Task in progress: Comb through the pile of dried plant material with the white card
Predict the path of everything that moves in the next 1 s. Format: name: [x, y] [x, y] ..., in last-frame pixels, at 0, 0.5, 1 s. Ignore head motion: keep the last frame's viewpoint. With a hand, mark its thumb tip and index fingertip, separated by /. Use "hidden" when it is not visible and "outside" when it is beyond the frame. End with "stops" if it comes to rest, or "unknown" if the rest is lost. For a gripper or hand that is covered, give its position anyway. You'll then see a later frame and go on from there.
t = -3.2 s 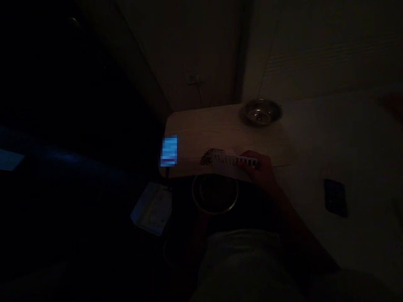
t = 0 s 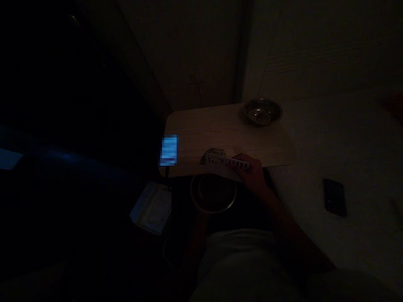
white slotted card: [227, 166] [234, 162] [234, 159]
right hand: [229, 165]/[230, 166] [238, 160]/[239, 159] [237, 159]/[237, 158]

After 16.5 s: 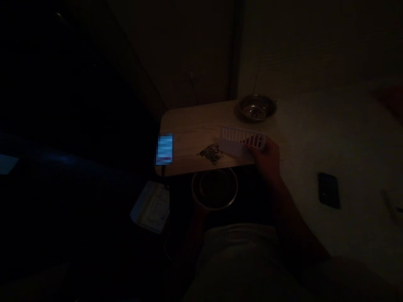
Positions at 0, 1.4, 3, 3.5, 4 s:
white slotted card: [241, 142] [232, 152] [233, 151] [231, 153] [229, 155]
right hand: [246, 144]/[249, 141] [240, 152]/[240, 147] [241, 152]/[240, 147] [239, 153]/[238, 146] [238, 155]/[236, 148]

